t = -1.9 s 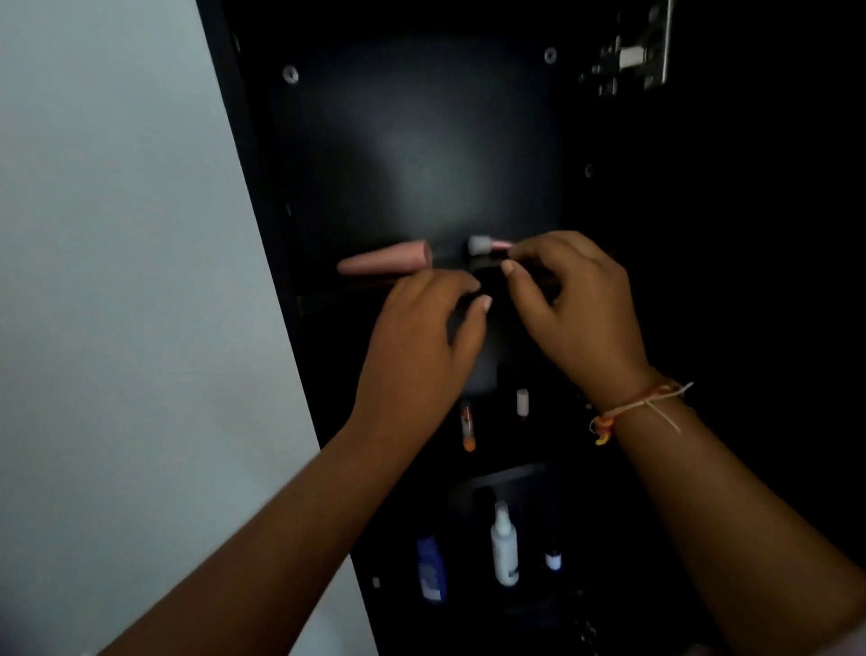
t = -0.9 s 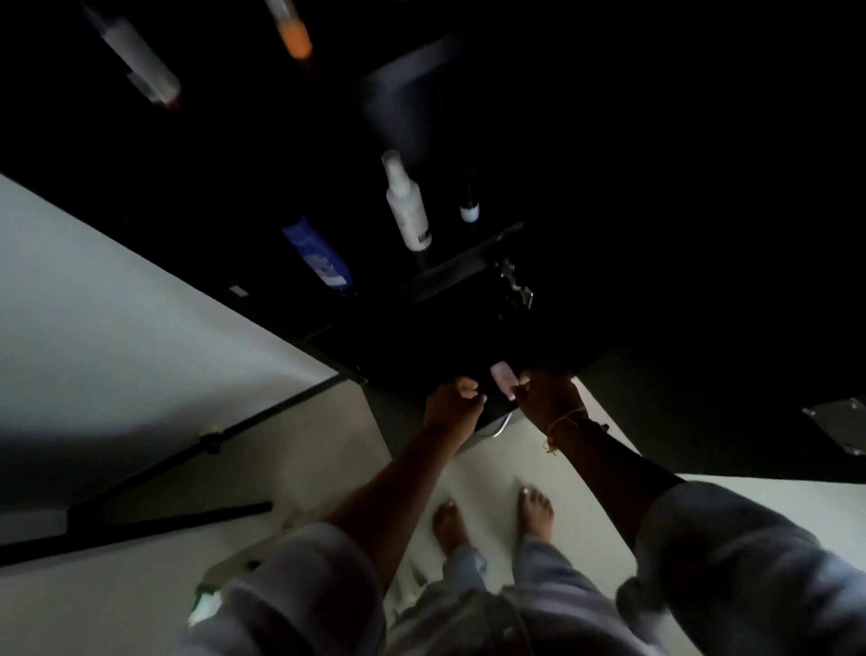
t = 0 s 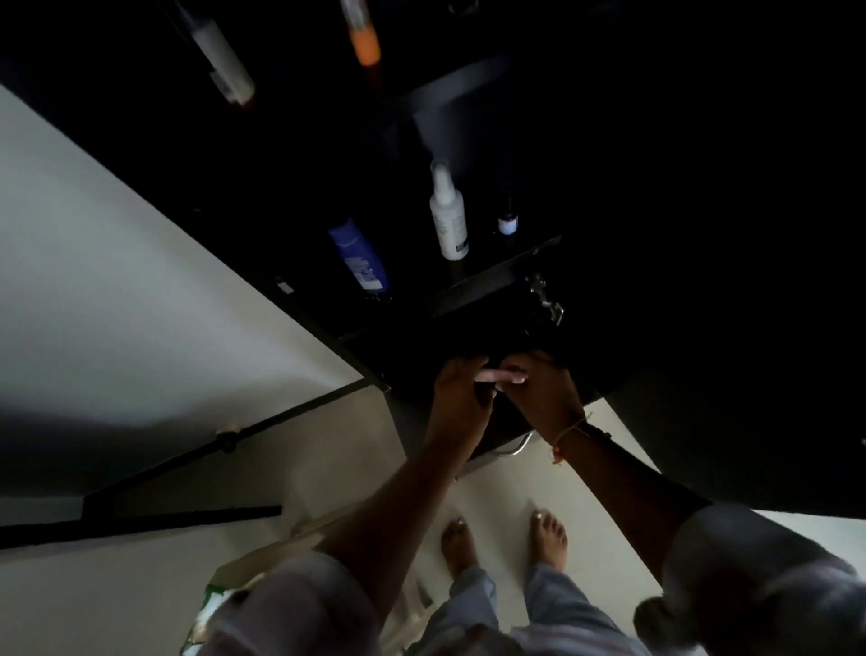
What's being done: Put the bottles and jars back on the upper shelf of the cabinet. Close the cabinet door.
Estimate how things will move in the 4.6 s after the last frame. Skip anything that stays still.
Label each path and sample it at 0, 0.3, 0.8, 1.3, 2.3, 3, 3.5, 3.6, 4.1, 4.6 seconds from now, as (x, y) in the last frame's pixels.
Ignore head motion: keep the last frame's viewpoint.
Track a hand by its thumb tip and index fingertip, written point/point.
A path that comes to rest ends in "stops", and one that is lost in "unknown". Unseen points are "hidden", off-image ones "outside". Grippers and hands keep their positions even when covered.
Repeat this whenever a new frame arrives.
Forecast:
small flat pink bottle: (498, 376) (492, 289) hidden hidden hidden hidden hidden hidden hidden hidden
black mirrored cabinet door: (737, 284) (737, 284) (737, 284) (737, 284) (737, 284) (737, 284) (737, 284) (737, 284) outside outside
left hand: (494, 391)/(489, 357) (472, 298)/(481, 271) unknown
right hand: (499, 388)/(502, 375) (495, 296)/(488, 278) unknown

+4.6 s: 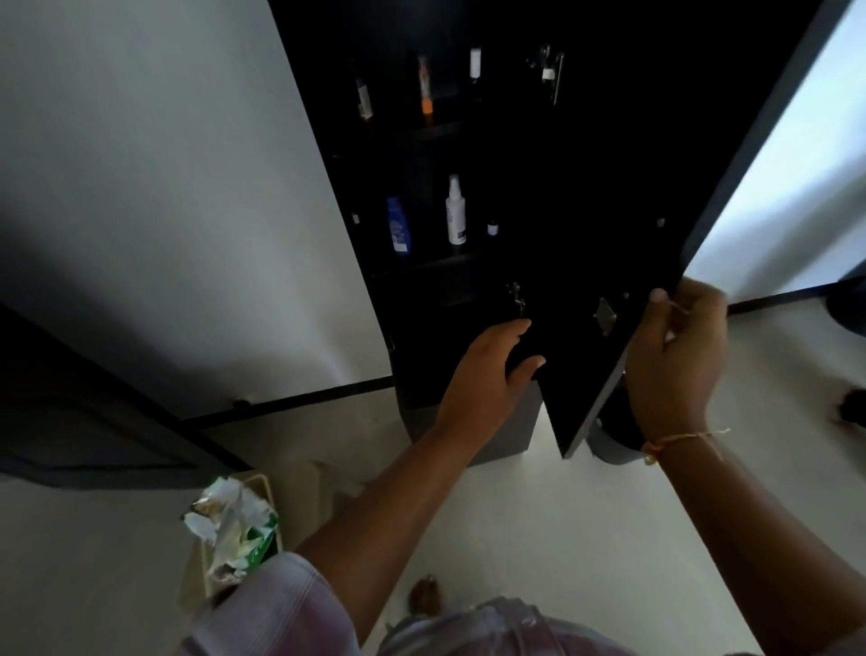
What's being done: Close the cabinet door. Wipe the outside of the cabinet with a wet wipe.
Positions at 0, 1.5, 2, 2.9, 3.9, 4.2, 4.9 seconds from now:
black mirrored cabinet door: (649, 176) (471, 133) (475, 138) (433, 258) stops
white wet wipe: hidden hidden hidden hidden hidden (204, 501) (384, 388)
left hand: (540, 356)/(525, 319) (342, 254)/(330, 203) (349, 262)/(326, 213) (236, 507)/(228, 513) (206, 537)/(208, 538) (211, 511)/(213, 512) (370, 385)/(382, 390)
right hand: (663, 292)/(665, 287) (366, 248)/(343, 202) (347, 256)/(340, 211) (253, 477)/(257, 473) (256, 481)/(264, 473) (251, 470)/(262, 469) (387, 389)/(388, 381)

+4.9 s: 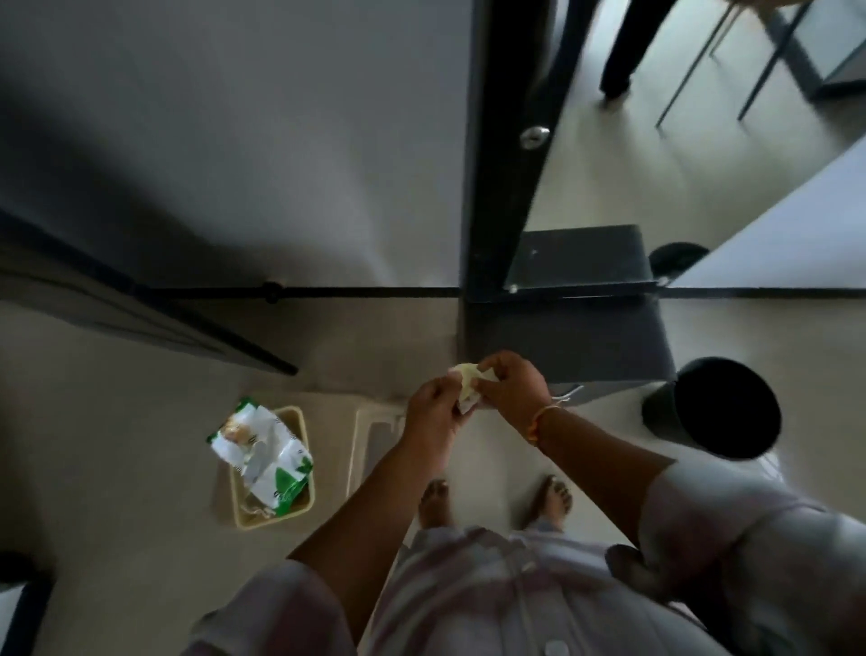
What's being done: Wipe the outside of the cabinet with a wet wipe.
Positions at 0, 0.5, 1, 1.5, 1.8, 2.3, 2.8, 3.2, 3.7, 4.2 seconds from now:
white wet wipe: (468, 383) (625, 356) (664, 344) (654, 312) (668, 367) (649, 300) (571, 303) (595, 304) (584, 352) (649, 314)
left hand: (452, 377)/(463, 381) (607, 370)/(612, 361) (575, 372)/(578, 334) (574, 372)/(577, 337) (575, 370)/(580, 338) (575, 370)/(581, 337) (571, 367)/(571, 341) (517, 372)/(507, 327) stops
right hand: (471, 386)/(475, 373) (627, 359)/(619, 353) (668, 363)/(658, 349) (665, 319)/(656, 314) (678, 379)/(670, 375) (655, 298)/(652, 298) (577, 308)/(575, 306) (599, 311)/(599, 308) (592, 370)/(598, 353) (656, 327)/(651, 325)

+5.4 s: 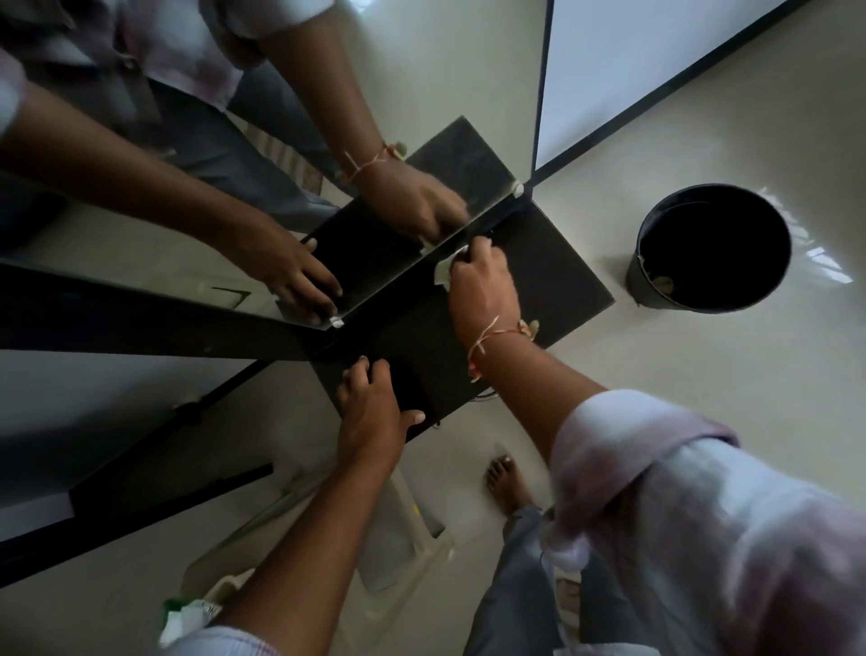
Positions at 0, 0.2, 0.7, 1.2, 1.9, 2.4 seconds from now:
white wet wipe: (448, 269) (375, 332) (340, 403) (527, 325) (454, 392) (747, 316)
left hand: (418, 409)/(381, 361) (419, 416)/(354, 365) (382, 460)/(312, 418) (408, 446)/(367, 387) (399, 445)/(377, 400) (580, 379)/(582, 374)
right hand: (457, 267)/(453, 254) (387, 327)/(385, 321) (353, 425)/(343, 416) (546, 333)/(534, 312) (454, 401)/(450, 394) (735, 319)/(744, 337)

